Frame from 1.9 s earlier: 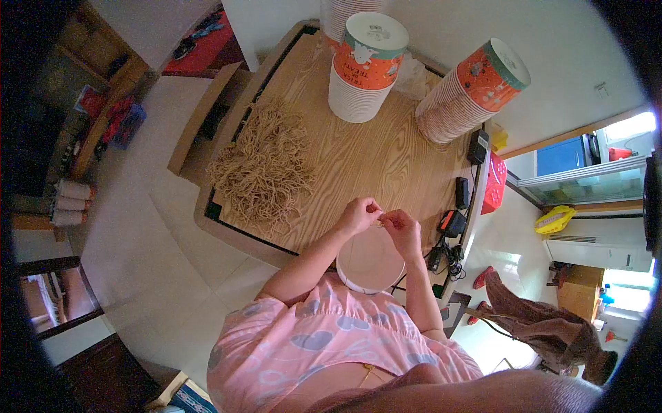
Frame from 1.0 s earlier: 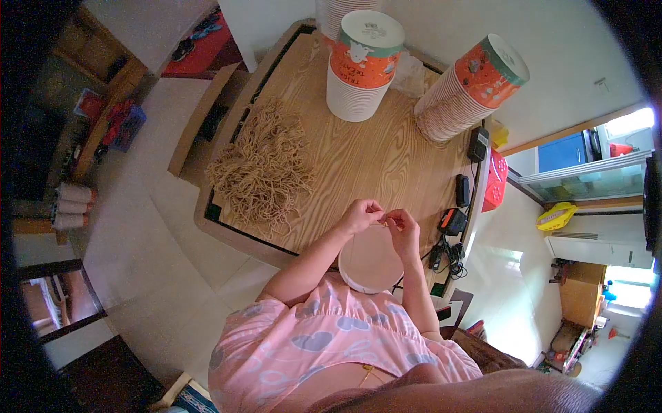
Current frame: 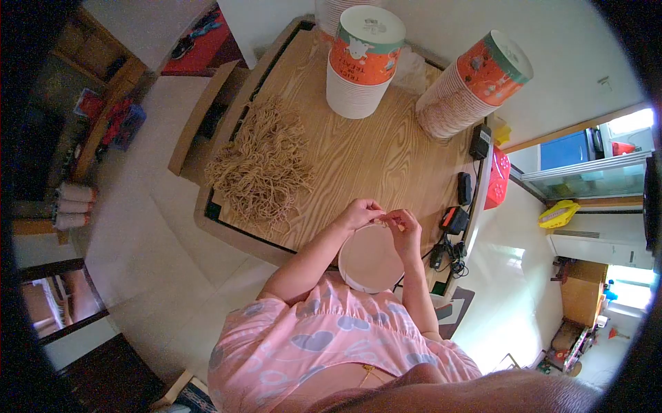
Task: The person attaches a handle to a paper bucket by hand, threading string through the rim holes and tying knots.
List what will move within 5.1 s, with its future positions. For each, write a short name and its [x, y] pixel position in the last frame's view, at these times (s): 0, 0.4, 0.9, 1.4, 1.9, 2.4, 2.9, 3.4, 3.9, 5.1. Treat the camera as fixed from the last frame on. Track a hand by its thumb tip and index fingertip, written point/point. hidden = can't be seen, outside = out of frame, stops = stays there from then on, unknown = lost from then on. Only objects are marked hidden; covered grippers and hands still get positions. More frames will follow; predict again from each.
brown twine string: [381, 221] [382, 222] [384, 225] [384, 226] [379, 224] [383, 226] [384, 225] [381, 231] [377, 233] [374, 236]

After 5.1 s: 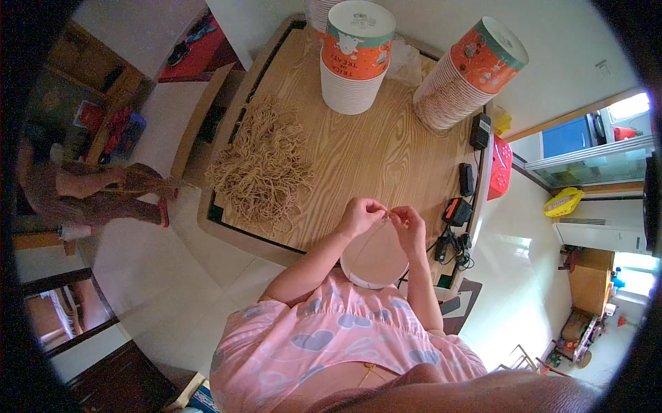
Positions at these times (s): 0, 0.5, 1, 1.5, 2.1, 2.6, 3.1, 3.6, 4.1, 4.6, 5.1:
brown twine string: [375, 231] [375, 231] [375, 232] [376, 231] [376, 230] [376, 231] [376, 230] [377, 230] [384, 219] [372, 225] [374, 224]

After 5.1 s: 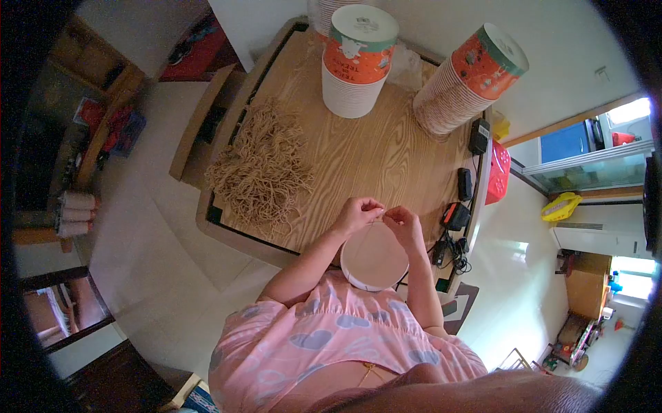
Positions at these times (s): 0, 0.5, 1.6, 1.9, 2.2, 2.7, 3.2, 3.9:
left hand: [382, 211]/[381, 211] [384, 209]/[384, 210] [381, 211]/[381, 213] [380, 209]/[381, 210] [384, 210]/[384, 210] [382, 209]/[378, 208] [384, 207]/[380, 205] [370, 207]/[368, 203]

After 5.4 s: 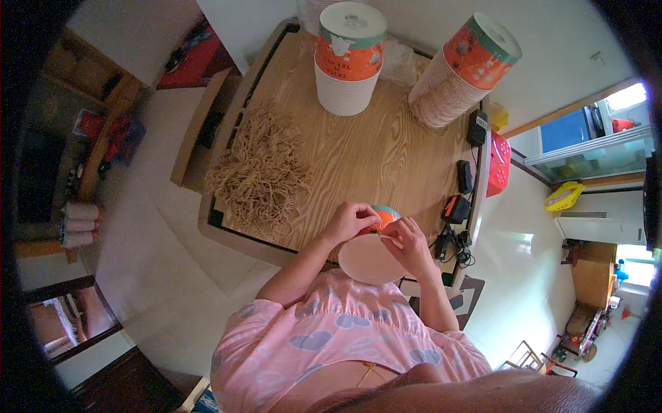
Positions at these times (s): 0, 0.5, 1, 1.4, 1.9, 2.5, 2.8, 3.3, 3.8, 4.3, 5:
orange and green paper bucket: [374, 248] [375, 247] [376, 246] [373, 246] [373, 245] [381, 239] [383, 231] [375, 223] [384, 221] [546, 82] [504, 30]
brown twine string: [378, 231] [378, 228] [379, 226] [380, 222] [386, 209] [384, 222] [381, 227] [398, 218] hidden hidden hidden
left hand: [376, 219]/[376, 220] [375, 218]/[377, 217] [380, 211]/[378, 210] [380, 212]/[376, 210] [380, 202]/[381, 196] [360, 192]/[359, 180] [335, 213]/[326, 194] [341, 218]/[348, 198] [350, 218]/[367, 198] [357, 188]/[348, 170] [354, 194]/[349, 178]
right hand: [386, 240]/[388, 231] [388, 236]/[388, 224] [391, 232]/[393, 226] [391, 230]/[394, 224] [404, 226]/[409, 221] [386, 224]/[387, 219] [386, 224]/[385, 223] [404, 214]/[396, 217] [423, 202]/[423, 186] [587, 134]/[602, 117] [540, 55]/[541, 39]

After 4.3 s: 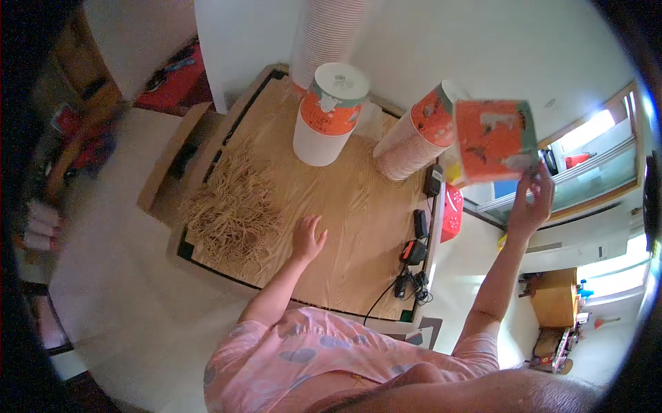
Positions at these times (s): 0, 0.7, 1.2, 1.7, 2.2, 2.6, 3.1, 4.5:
orange and green paper bucket: [494, 140] [465, 97] [456, 102] [450, 104] [449, 107] [449, 106] [449, 106] [443, 110]
brown twine string: hidden hidden hidden [420, 134] [413, 139] [421, 148] stops
left hand: [325, 232]/[318, 215] [321, 238]/[318, 223] [336, 223]/[330, 211] [424, 133]/[419, 126] [410, 134]/[406, 132] [426, 144]/[424, 150] stops
right hand: [527, 175]/[539, 160] [493, 116]/[496, 102] [485, 119]/[486, 108] [481, 120]/[480, 108] [477, 122]/[476, 109] [476, 121]/[475, 109] [475, 122]/[475, 109] [470, 117]/[472, 109]

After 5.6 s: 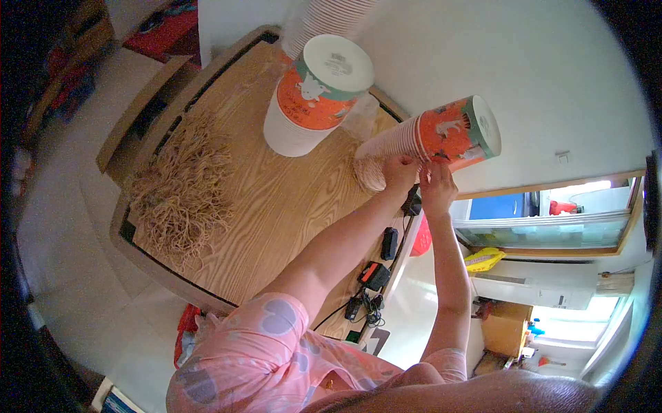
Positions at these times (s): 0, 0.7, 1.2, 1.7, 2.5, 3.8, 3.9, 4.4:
left hand: [418, 160]/[412, 166] [417, 161]/[413, 165] [418, 163]/[413, 166] [422, 160]/[413, 165] [420, 162]/[415, 167] [408, 158]/[405, 156] [376, 164]/[374, 162] [286, 161]/[283, 162]
right hand: [426, 168]/[429, 169] [428, 163]/[431, 165] [426, 165]/[430, 166] [463, 153]/[473, 146] [482, 140]/[485, 135] [480, 144]/[481, 139] [480, 144]/[481, 139] [477, 145]/[481, 133]

